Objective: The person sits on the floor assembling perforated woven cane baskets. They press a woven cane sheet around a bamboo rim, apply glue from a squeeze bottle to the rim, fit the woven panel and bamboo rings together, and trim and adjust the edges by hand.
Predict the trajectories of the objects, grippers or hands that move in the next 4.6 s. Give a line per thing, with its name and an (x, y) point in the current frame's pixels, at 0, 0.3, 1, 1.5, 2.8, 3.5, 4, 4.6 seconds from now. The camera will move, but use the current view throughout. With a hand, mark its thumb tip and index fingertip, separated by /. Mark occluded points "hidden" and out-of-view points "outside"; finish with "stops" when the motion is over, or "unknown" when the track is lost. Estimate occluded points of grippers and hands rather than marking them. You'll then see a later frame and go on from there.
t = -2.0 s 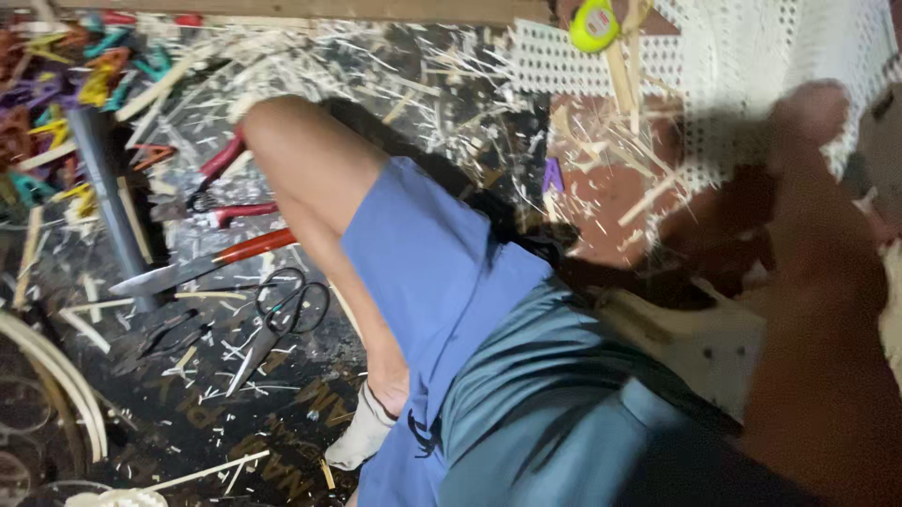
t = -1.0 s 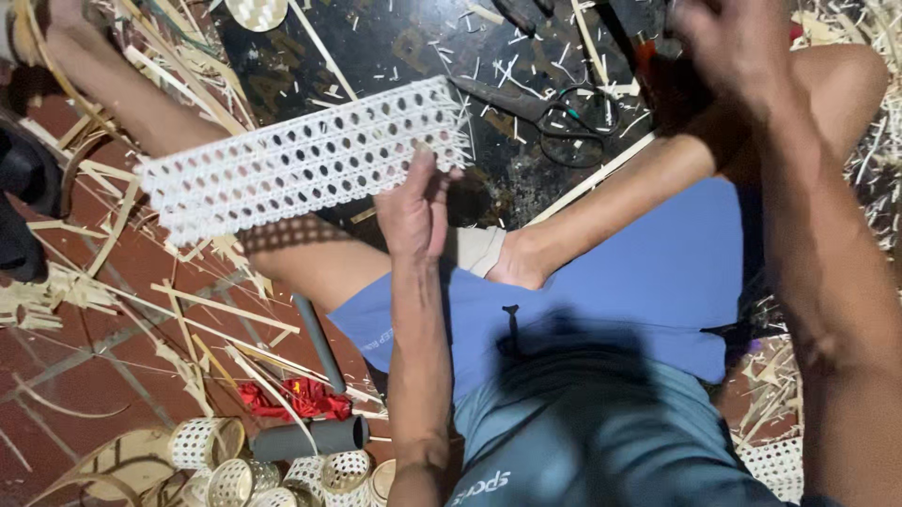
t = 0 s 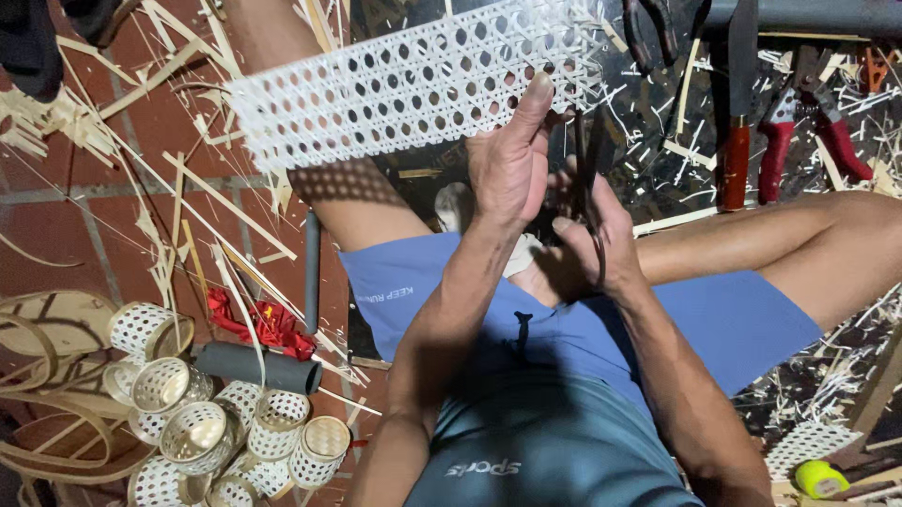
white perforated woven cane strip: (416, 85) (429, 96) (445, 122) (448, 140) (491, 145) (348, 197) (344, 208) (339, 192)
black scissors: (585, 176) (599, 135) (616, 130) (619, 133) (598, 123) stops
left hand: (539, 93)/(530, 64) (557, 109)/(549, 81) (569, 136)/(553, 104) (575, 156)/(563, 138) (487, 205)/(514, 162) (322, 190)/(314, 149) (390, 275)/(320, 189) (358, 211)/(301, 166)
right hand: (562, 223)/(575, 164) (563, 208)/(571, 144) (576, 199)/(579, 169) (585, 196)/(581, 173) (555, 214)/(536, 194) (358, 170)/(363, 166) (365, 205)/(359, 193) (343, 195)/(342, 163)

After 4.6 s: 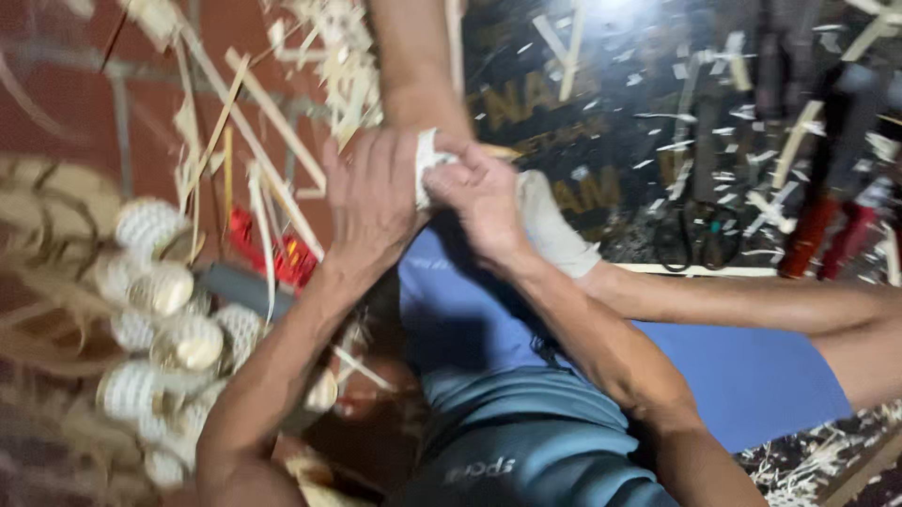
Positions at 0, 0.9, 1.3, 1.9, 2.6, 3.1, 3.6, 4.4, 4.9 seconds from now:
white perforated woven cane strip: (428, 166) (520, 191) (583, 197) (538, 144) (577, 96) (561, 82) (604, 75) (439, 185) (474, 161)
left hand: (437, 189)/(407, 129) (539, 234)/(488, 129) (573, 254)/(562, 139) (526, 168)/(536, 101) (568, 162)/(527, 67) (558, 169)/(512, 75) (608, 159)/(551, 52) (487, 211)/(406, 172) (494, 198)/(451, 134)
right hand: (433, 171)/(438, 136) (535, 280)/(659, 76) (665, 215)/(584, 124) (521, 227)/(566, 99) (598, 79)/(623, 14) unknown

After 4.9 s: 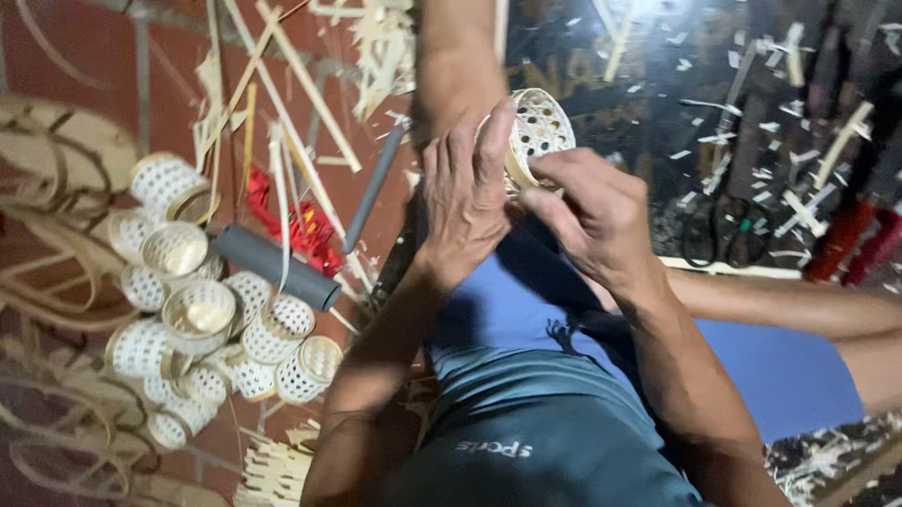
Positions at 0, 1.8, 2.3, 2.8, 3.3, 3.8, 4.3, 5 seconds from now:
white perforated woven cane strip: (536, 134) (661, 125) (672, 137) (672, 137) (672, 137) (672, 137) (654, 146) (643, 152)
bamboo ring: hidden hidden (661, 163) (633, 223) (616, 208) (635, 163) (641, 145) (634, 148)
left hand: (530, 180)/(500, 107) (618, 143)/(617, 112) (616, 149)/(625, 122) (628, 167)/(650, 155) (621, 168)/(630, 147) (615, 136)/(619, 107) (624, 124)/(622, 109) (613, 112)/(633, 107)

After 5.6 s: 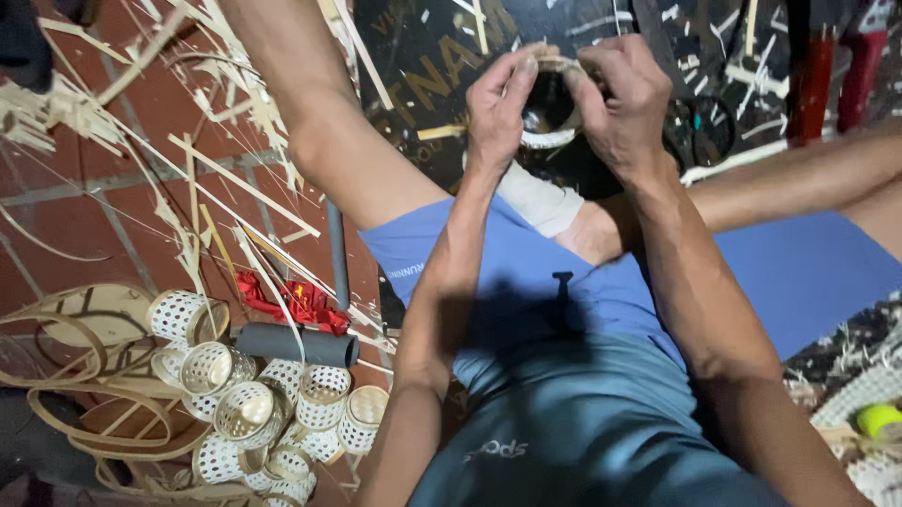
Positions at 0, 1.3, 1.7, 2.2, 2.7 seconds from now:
white perforated woven cane strip: (548, 106) (567, 98) (560, 99) stops
bamboo ring: (550, 96) (569, 88) (560, 96) stops
left hand: (531, 61)/(545, 45) (548, 54)/(560, 22) (523, 72)/(518, 35) (529, 117)/(520, 95) (538, 105)/(517, 54)
right hand: (573, 72)/(578, 57) (608, 53)/(609, 48) (625, 49)/(612, 41) (609, 81)/(605, 83) (579, 93)/(598, 52)

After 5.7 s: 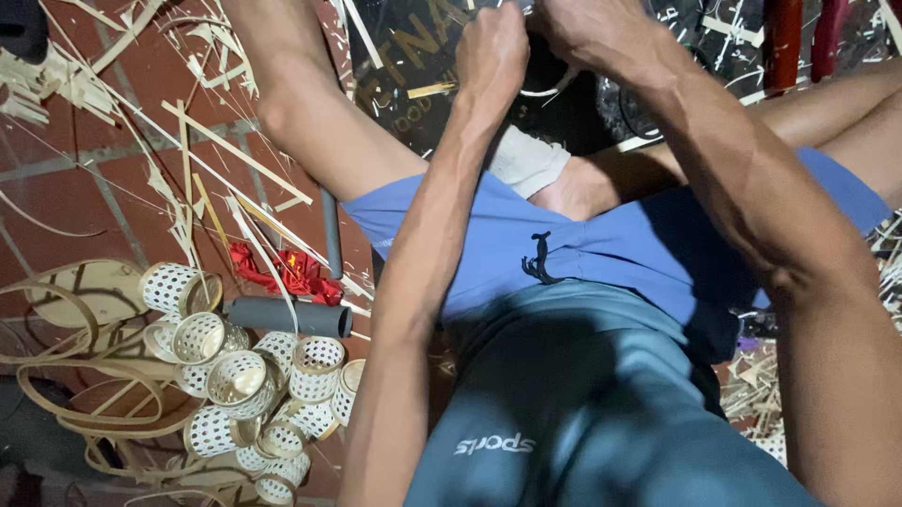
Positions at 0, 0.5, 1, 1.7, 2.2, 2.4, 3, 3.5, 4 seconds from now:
white perforated woven cane strip: (547, 63) (545, 65) (542, 81) (536, 113) (540, 76) (541, 70) (562, 44) (579, 24) (615, 16)
bamboo ring: hidden hidden hidden (516, 161) (538, 107) (558, 85) (598, 43) (627, 11) (668, 12)
bamboo ring: (547, 59) (545, 63) (548, 63) (554, 63) (547, 18) (549, 12) (540, 27) (534, 37) (563, 19)
right hand: (527, 17)/(534, 14) (554, 37)/(548, 25) unknown

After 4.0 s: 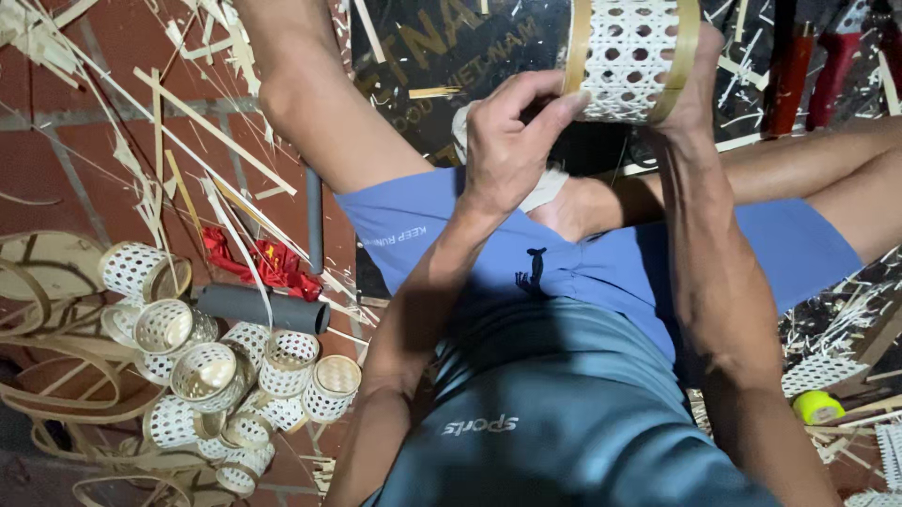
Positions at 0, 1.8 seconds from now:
white perforated woven cane strip: (630, 56) (569, 89)
bamboo ring: (578, 51) (570, 85)
left hand: (573, 106)/(565, 85) (547, 48)/(544, 40)
right hand: (625, 46)/(625, 46) (591, 56)/(595, 44)

